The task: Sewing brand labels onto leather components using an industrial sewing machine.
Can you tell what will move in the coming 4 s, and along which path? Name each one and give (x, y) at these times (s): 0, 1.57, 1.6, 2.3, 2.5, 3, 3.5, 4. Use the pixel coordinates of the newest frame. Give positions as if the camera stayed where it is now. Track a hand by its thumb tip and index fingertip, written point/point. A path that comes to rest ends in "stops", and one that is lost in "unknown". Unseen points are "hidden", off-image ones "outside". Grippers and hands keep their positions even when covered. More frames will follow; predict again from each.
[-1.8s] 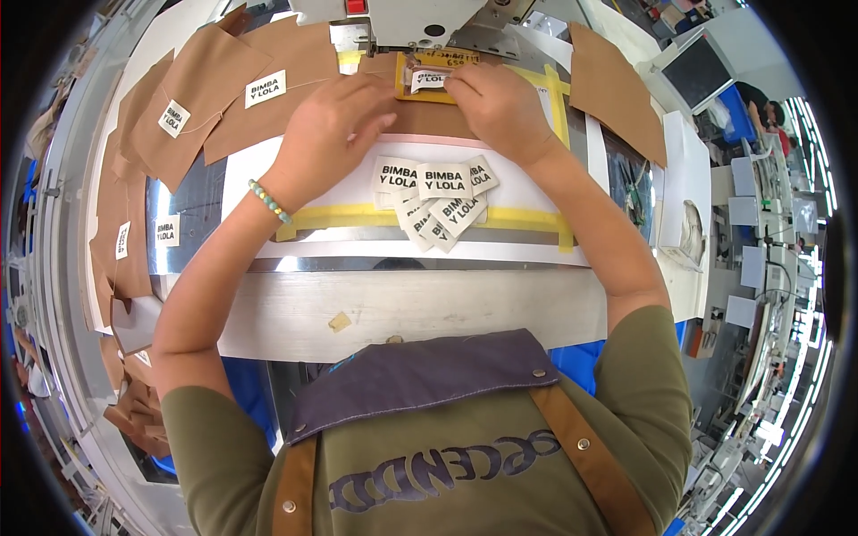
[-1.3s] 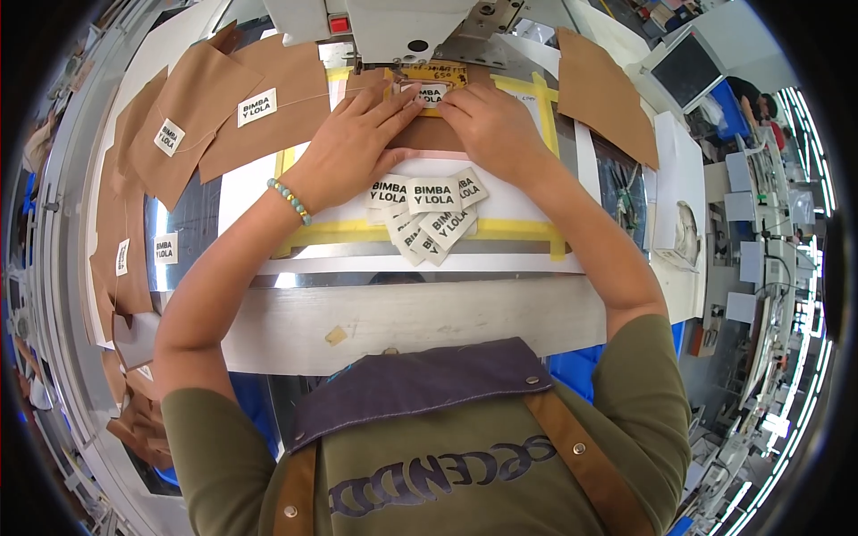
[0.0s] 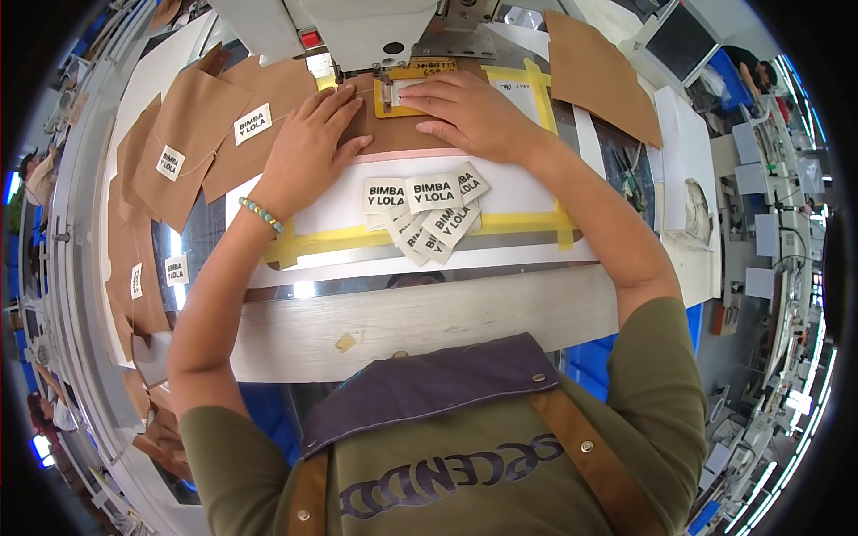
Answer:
white BIMBA Y LOLA label: (408, 94) (410, 78) (410, 78) (380, 95) (382, 93) (380, 92) (374, 79) (373, 80)
brown leather panel: (406, 125) (418, 105) (417, 106) (392, 123) (391, 123) (390, 120) (381, 106) (378, 107)
left hand: (363, 140)/(355, 100) (362, 140)/(368, 98) (364, 139)/(370, 97) (370, 130)/(379, 103) (374, 129)/(383, 103) (375, 129)/(385, 99) (358, 114)/(359, 82) (320, 129)/(323, 84)
right hand: (420, 126)/(405, 102) (529, 63)/(521, 53) (530, 62)/(522, 54) (529, 66)/(520, 60) (529, 67)/(520, 61) (528, 69)/(519, 64) (506, 83)/(497, 70) (467, 122)/(449, 98)

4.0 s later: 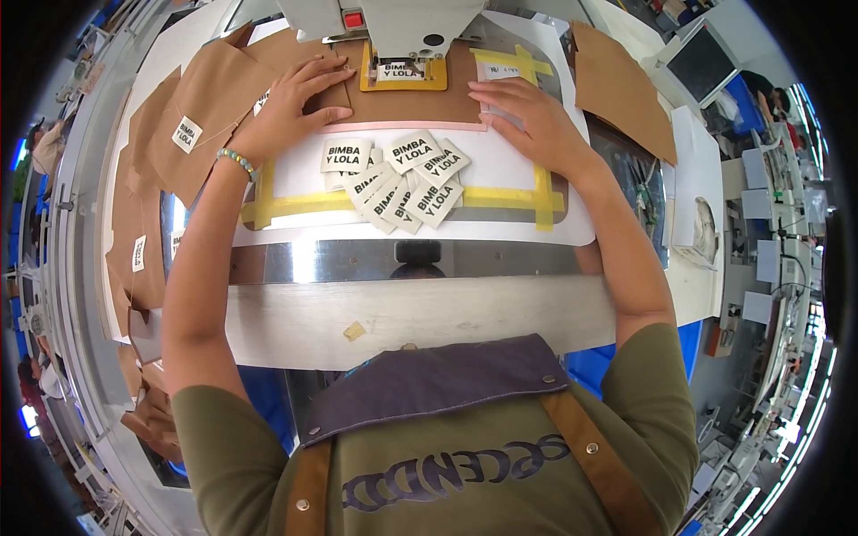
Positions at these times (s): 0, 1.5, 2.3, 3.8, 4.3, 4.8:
white BIMBA Y LOLA label: (399, 71) (280, 90) stops
brown leather panel: (402, 98) (288, 86) (280, 94) stops
brown leather panel: (621, 90) (617, 83) (461, 121) (423, 105) (434, 110) (436, 108)
left hand: (342, 114)/(349, 70) (268, 131)/(281, 91) (381, 143)/(395, 133) (366, 158)/(373, 123) (356, 165)/(369, 128) (355, 169)/(373, 128)
right hand: (490, 120)/(474, 95) (585, 104)/(581, 92) (499, 147)/(497, 108) (502, 156)/(501, 115) (510, 166)/(505, 123) (515, 174)/(504, 131)

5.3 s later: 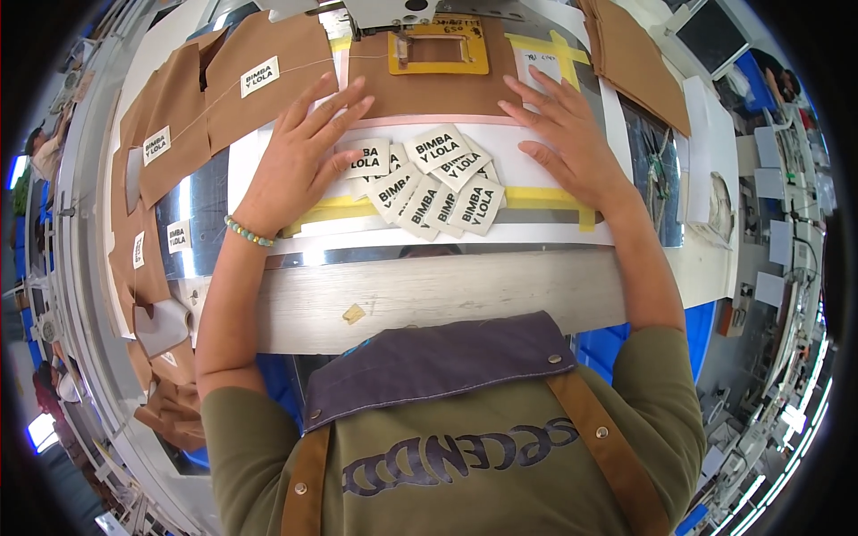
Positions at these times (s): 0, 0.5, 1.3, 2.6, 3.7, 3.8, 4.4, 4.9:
white BIMBA Y LOLA label: (436, 147) (436, 147) (436, 147) (431, 55) (424, 53) (424, 56) (432, 45) (431, 39)
left hand: (356, 147)/(365, 101) (350, 154)/(363, 104) (350, 146)/(356, 103) (414, 118)/(420, 62) (369, 89)/(378, 59) (369, 92)/(377, 63) (485, 441)/(610, 447) (404, 200)/(424, 140)
right hand: (524, 143)/(505, 99) (514, 149)/(496, 109) (502, 150)/(492, 123) (460, 79)/(459, 68) (467, 67)/(422, 60) (466, 68)/(423, 62) (460, 60)/(434, 52) (492, 62)/(471, 40)

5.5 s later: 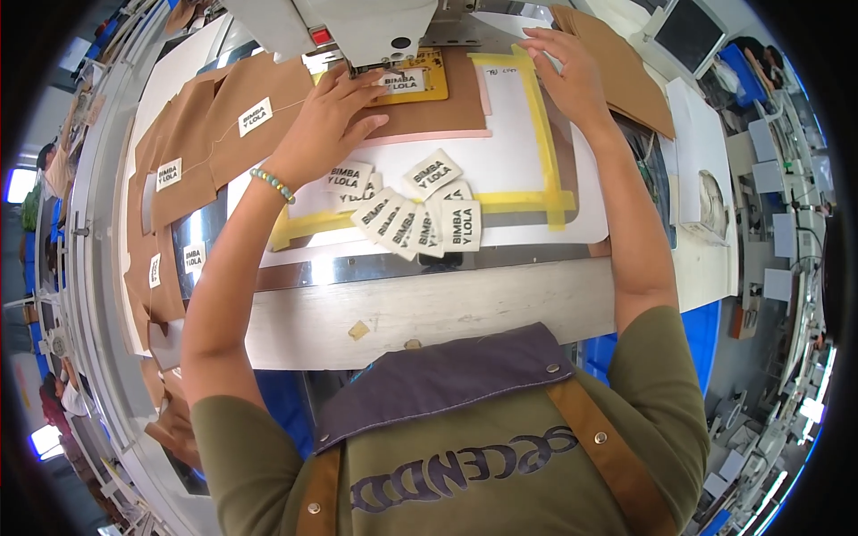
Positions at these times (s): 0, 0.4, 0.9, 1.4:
white BIMBA Y LOLA label: (404, 83) (386, 91) (386, 91) (386, 76)
right hand: (532, 52)/(523, 41) (528, 57)/(516, 46) (524, 60)/(513, 49) (511, 68)/(505, 59)

